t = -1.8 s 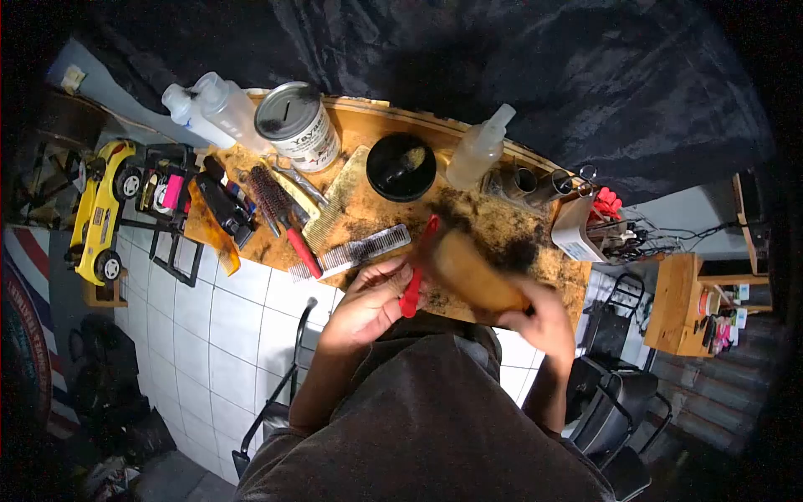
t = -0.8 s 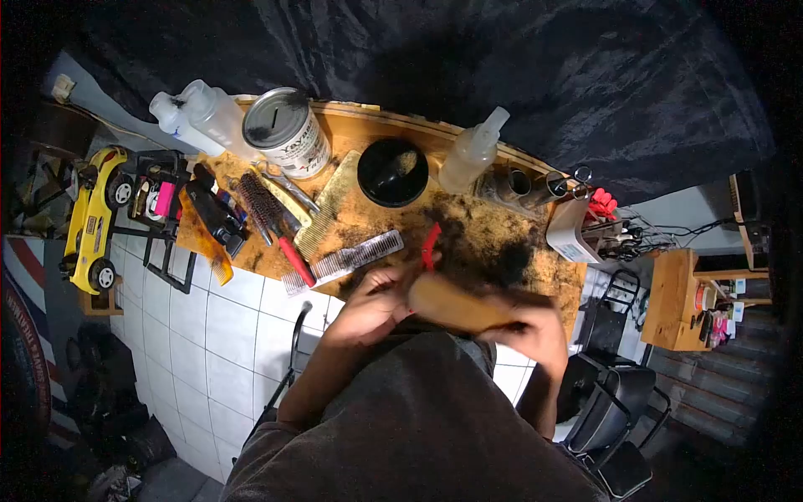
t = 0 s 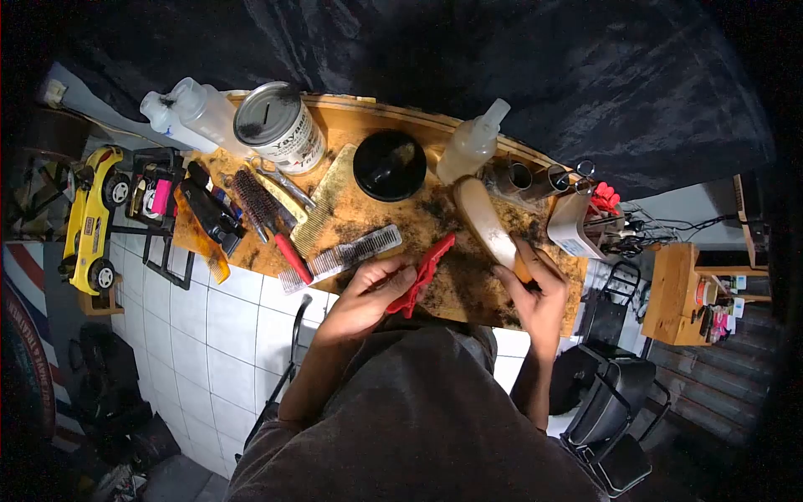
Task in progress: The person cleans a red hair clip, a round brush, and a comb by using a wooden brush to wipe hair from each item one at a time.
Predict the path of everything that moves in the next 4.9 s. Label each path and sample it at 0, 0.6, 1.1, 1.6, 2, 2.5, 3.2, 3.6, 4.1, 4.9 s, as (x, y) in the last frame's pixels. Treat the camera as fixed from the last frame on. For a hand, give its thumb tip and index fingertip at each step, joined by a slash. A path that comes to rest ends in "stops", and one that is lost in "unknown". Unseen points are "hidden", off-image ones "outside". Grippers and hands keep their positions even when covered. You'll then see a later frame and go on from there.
red hair clip: (422, 272) (421, 255) (422, 257) (424, 288) (399, 243) (399, 244) (408, 259) (407, 242) (408, 256) (381, 259)
wooden cleaning brush: (492, 232) (452, 315) (446, 297) (463, 248) (451, 275) (449, 285) (461, 258) (443, 295) (464, 256) (437, 330)
left hand: (415, 276)/(430, 271) (409, 265)/(411, 267) (413, 277)/(423, 246) (421, 283)/(433, 266) (390, 247)/(410, 233) (382, 248)/(400, 232) (391, 247)/(412, 236) (383, 243)/(405, 236) (393, 259)/(414, 238) (365, 261)/(386, 243)
right hand: (500, 273)/(516, 245) (480, 334)/(483, 294) (469, 321)/(471, 287) (477, 291)/(491, 255) (477, 313)/(483, 274) (480, 318)/(482, 283) (482, 302)/(490, 264) (473, 330)/(472, 288) (483, 304)/(490, 259) (469, 358)/(466, 316)

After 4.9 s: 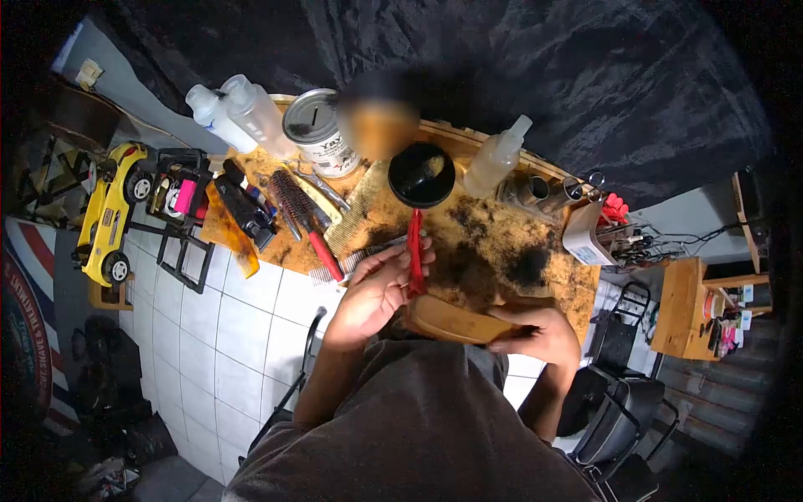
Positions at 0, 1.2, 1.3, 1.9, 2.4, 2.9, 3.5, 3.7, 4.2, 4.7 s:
red hair clip: (415, 255) (320, 298) (325, 287) (439, 268) (511, 267) (524, 262) (525, 261) (523, 274) (523, 265) (519, 274)
wooden cleaning brush: (464, 324) (371, 309) (366, 354) (463, 342) (529, 323) (556, 301) (541, 305) (557, 309) (549, 310) (566, 275)
left hand: (401, 255)/(420, 241) (305, 287)/(332, 271) (308, 279)/(332, 263) (430, 255)/(448, 247) (509, 253)/(522, 250) (522, 247)/(531, 241) (525, 243)/(533, 244) (527, 253)/(538, 251) (526, 241)/(533, 240) (523, 246)/(534, 244)
right hand: (494, 350)/(491, 312) (385, 344)/(392, 310) (392, 375)/(386, 340) (484, 371)/(484, 333) (540, 357)/(548, 328) (562, 334)/(571, 305) (551, 338)/(559, 309) (563, 343)/(570, 310) (555, 341)/(561, 311) (563, 314)/(573, 289)

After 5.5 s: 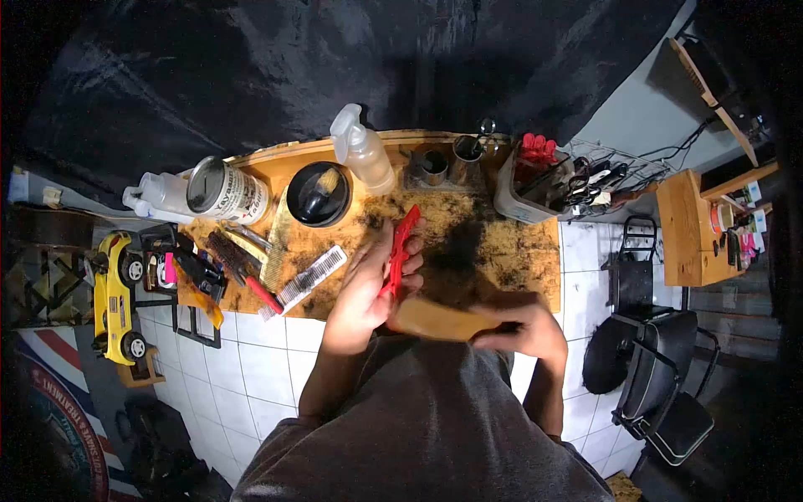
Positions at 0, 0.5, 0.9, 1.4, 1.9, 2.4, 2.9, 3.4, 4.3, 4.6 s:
red hair clip: (398, 252) (400, 258) (390, 254) (385, 258) (399, 263) (427, 248) (426, 258) (460, 257) (462, 262) (463, 251)
wooden cleaning brush: (449, 321) (445, 325) (435, 324) (440, 329) (453, 266) (475, 259) (523, 238) (509, 228) (495, 237) (517, 229)
left hand: (384, 228)/(418, 224) (387, 235)/(424, 231) (379, 225)/(407, 223) (371, 227)/(394, 227) (372, 217)/(388, 222) (409, 217)/(440, 205) (402, 215)/(430, 220) (460, 239)/(480, 235) (464, 267)/(460, 251) (466, 255)/(465, 235)
right hand: (478, 349)/(474, 312) (478, 351)/(475, 312) (469, 341)/(467, 306) (469, 350)/(466, 311) (463, 309)/(477, 271) (462, 309)/(491, 260) (498, 295)/(524, 257) (494, 284)/(514, 245) (487, 292)/(498, 256) (515, 281)/(524, 245)

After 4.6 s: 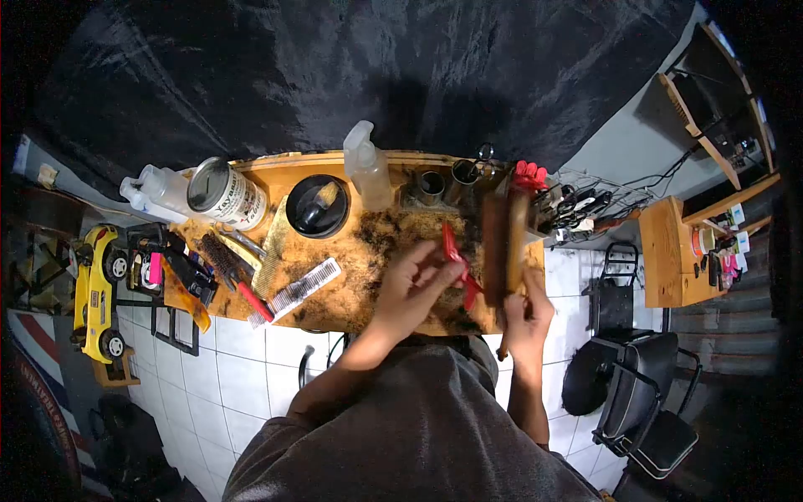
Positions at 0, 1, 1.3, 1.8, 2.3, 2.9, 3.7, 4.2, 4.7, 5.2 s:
red hair clip: (459, 266) (468, 305) (464, 296) (445, 291) (448, 301) (454, 293) (448, 292) (450, 294) (444, 282) (439, 282)
wooden cleaning brush: (508, 248) (545, 253) (539, 253) (441, 290) (452, 274) (499, 241) (488, 241) (464, 316) (509, 320) (494, 280)
left hand: (462, 270)/(461, 252) (464, 305)/(474, 303) (437, 322)/(436, 320) (405, 327)/(409, 330) (416, 327)/(418, 330) (414, 327)/(419, 326) (418, 322)/(419, 323) (414, 320)/(414, 322) (404, 317)/(413, 311) (404, 313)/(409, 315)
right hand: (505, 296)/(514, 264) (490, 283)/(515, 259) (494, 293)/(517, 266) (470, 317)/(473, 298) (475, 307)/(488, 293) (511, 278)/(525, 272) (503, 281)/(516, 270) (496, 315)/(488, 344) (523, 325)/(496, 311) (499, 314)/(500, 313)

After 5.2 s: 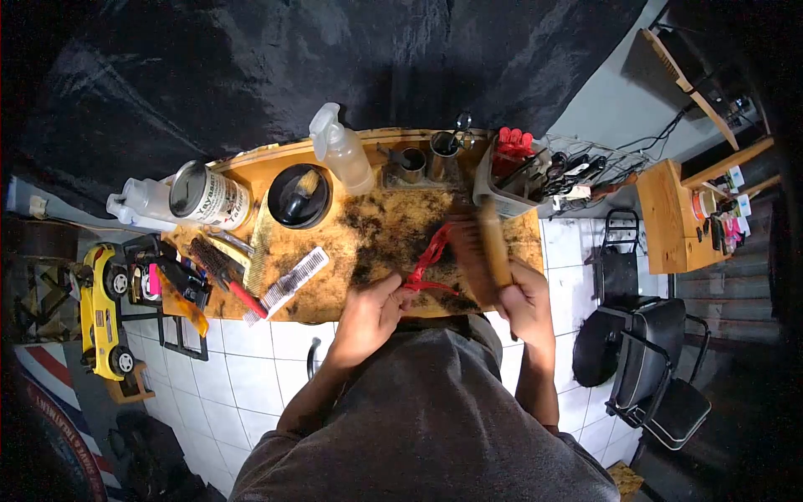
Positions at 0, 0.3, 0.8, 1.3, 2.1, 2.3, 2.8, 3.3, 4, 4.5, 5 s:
red hair clip: (427, 261) (427, 270) (436, 277) (429, 267) (470, 224) (497, 184) (511, 192) (528, 182) stops
wooden cleaning brush: (486, 255) (470, 241) (524, 213) (495, 221) (528, 230) (542, 229) (575, 232) (573, 237) (408, 264) (285, 278) (227, 279)
left hand: (394, 297)/(400, 298) (394, 300)/(399, 300) (418, 302)/(413, 304) (412, 295)/(423, 300) (464, 239)/(459, 216) (490, 202)/(489, 177) (519, 200)/(518, 178) (512, 230)/(510, 209) (397, 308)/(389, 294) (273, 317)/(266, 306) (219, 312)/(217, 303)
right hand: (493, 291)/(495, 289) (472, 278)/(497, 267) (517, 258)/(532, 247) (492, 262)/(515, 243) (520, 269)/(533, 260) (533, 265)/(541, 260) (560, 262)/(563, 258) (556, 274)/(560, 265) (425, 299)/(435, 283) (291, 311)/(304, 286) (244, 309)/(249, 281)

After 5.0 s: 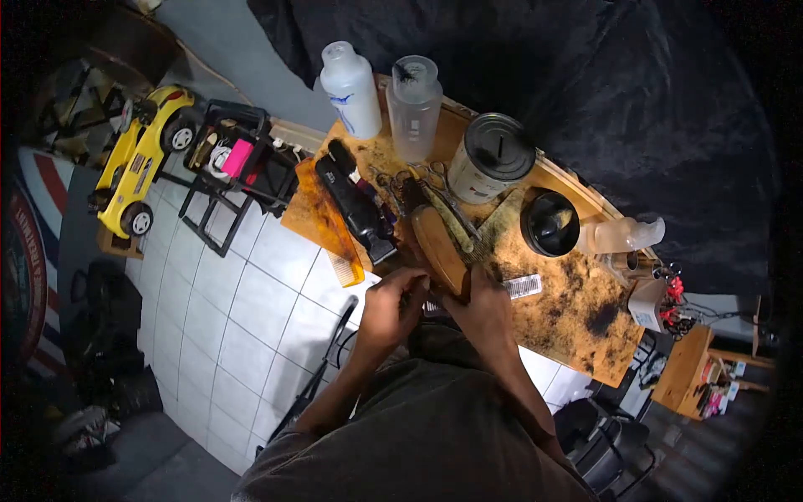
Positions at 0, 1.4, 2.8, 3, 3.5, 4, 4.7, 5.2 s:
wooden cleaning brush: (438, 251) (610, 392) (624, 365) (615, 360) (629, 369) (631, 366) (625, 356) (635, 361)
round brush with red handle: (412, 198) (560, 389) (569, 349) (568, 346) (570, 332) (577, 336) stops
left hand: (422, 286)/(422, 274) (598, 371)/(580, 377) (581, 361)/(582, 353) (578, 357)/(580, 348) (575, 345)/(577, 333) (586, 348)/(589, 334) (582, 354)/(588, 338) (590, 343)/(590, 334)
right hand: (448, 295)/(469, 270) (620, 400)/(629, 390) (604, 391)/(621, 380) (598, 385)/(613, 379) (606, 392)/(621, 383) (608, 388)/(621, 378) (603, 382)/(617, 376) (616, 381)/(631, 374)

